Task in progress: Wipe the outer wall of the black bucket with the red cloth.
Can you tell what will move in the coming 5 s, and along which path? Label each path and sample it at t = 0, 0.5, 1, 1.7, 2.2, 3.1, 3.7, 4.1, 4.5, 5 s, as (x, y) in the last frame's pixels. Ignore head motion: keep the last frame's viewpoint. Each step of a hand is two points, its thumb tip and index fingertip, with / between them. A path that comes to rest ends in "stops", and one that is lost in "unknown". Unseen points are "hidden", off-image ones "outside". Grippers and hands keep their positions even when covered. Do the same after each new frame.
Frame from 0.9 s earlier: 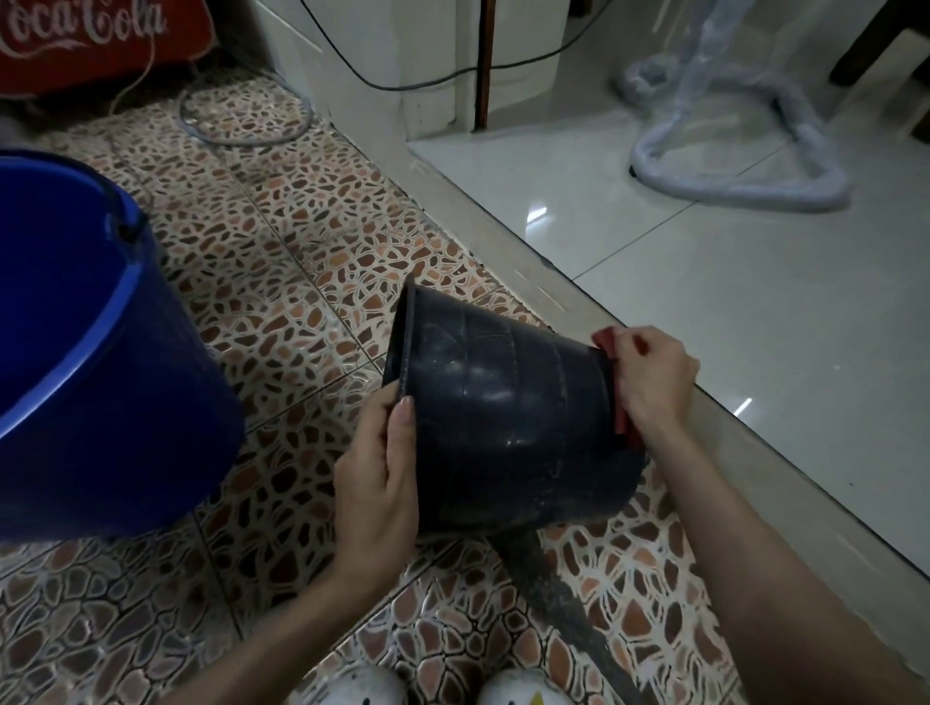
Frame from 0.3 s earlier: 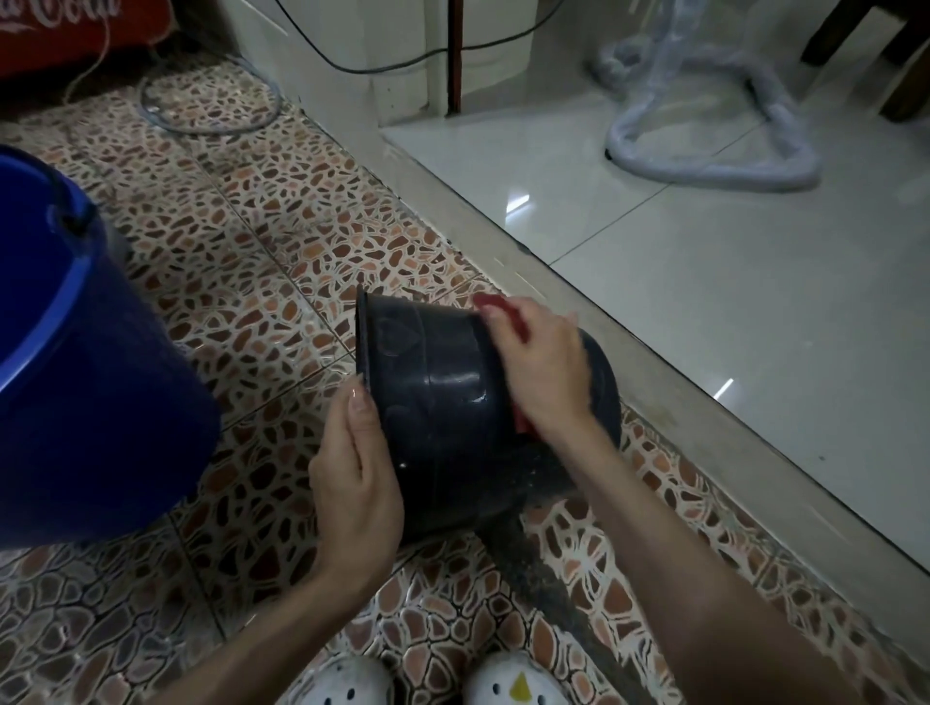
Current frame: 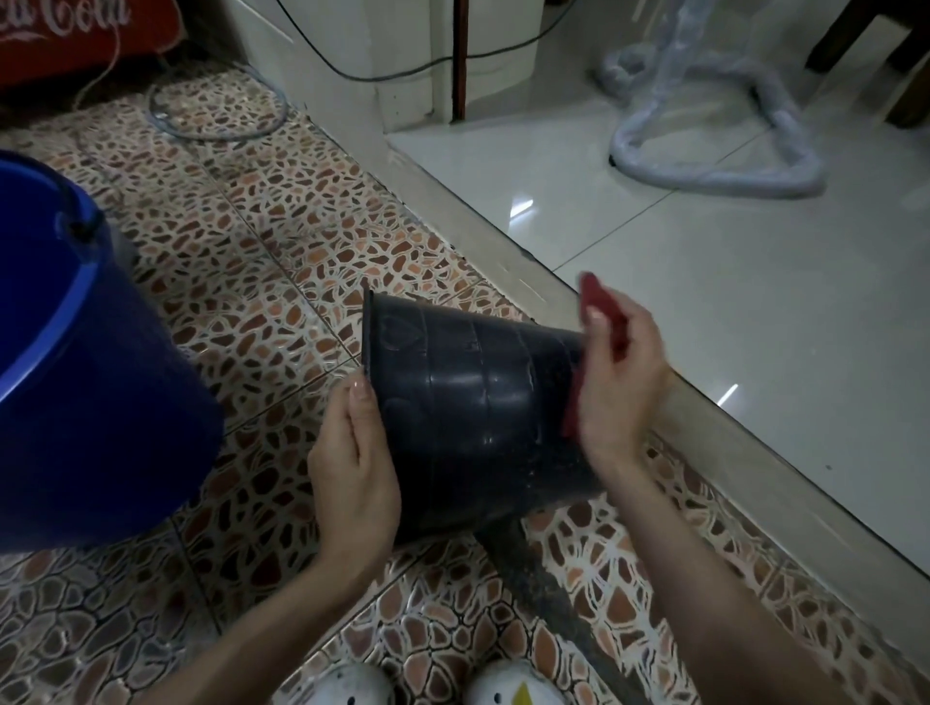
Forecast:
black bucket: (480, 414) (468, 416) (454, 409) (463, 423) (428, 386) (438, 404) (425, 407) (443, 408) (449, 395) (483, 366)
red cloth: (596, 337) (600, 367) (568, 363) (581, 332) (455, 289) (547, 331) (527, 323) (528, 334) (401, 303) (602, 372)
left hand: (358, 383)/(398, 391) (343, 335)/(382, 377) (338, 313)/(384, 342) (343, 394)/(378, 392) (348, 361)/(377, 356) (332, 338)/(365, 339) (339, 337)/(374, 335) (353, 396)/(382, 382) (361, 390)/(385, 379) (437, 372)/(415, 322)
right hand: (591, 314)/(598, 293) (607, 354)/(606, 341) (578, 362)/(579, 344) (589, 321)/(587, 318) (459, 288)/(454, 282) (527, 321)/(523, 309) (506, 326)/(501, 311) (531, 296)/(527, 298) (410, 276)/(406, 274) (616, 323)/(609, 337)

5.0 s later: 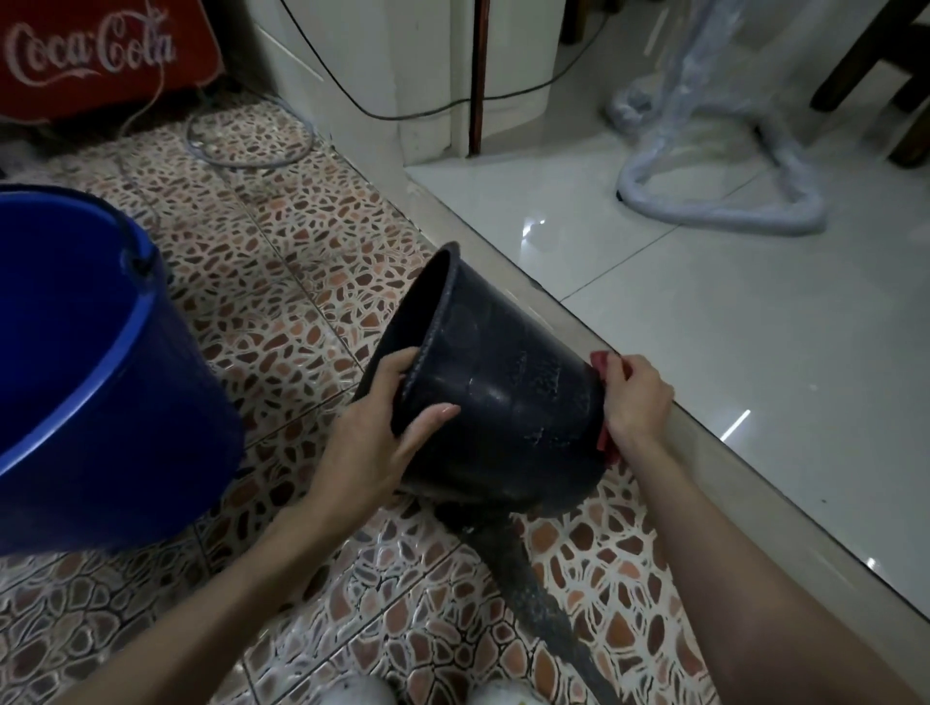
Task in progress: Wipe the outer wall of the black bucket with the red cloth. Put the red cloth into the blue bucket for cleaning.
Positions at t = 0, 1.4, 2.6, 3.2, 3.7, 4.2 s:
black bucket: (491, 392) (474, 337) stops
red cloth: (604, 400) (543, 414) outside outside outside outside
left hand: (450, 400)/(431, 353) (455, 400)/(462, 354) outside outside outside outside
right hand: (619, 355)/(612, 367) (543, 331)/(533, 321) outside outside outside outside

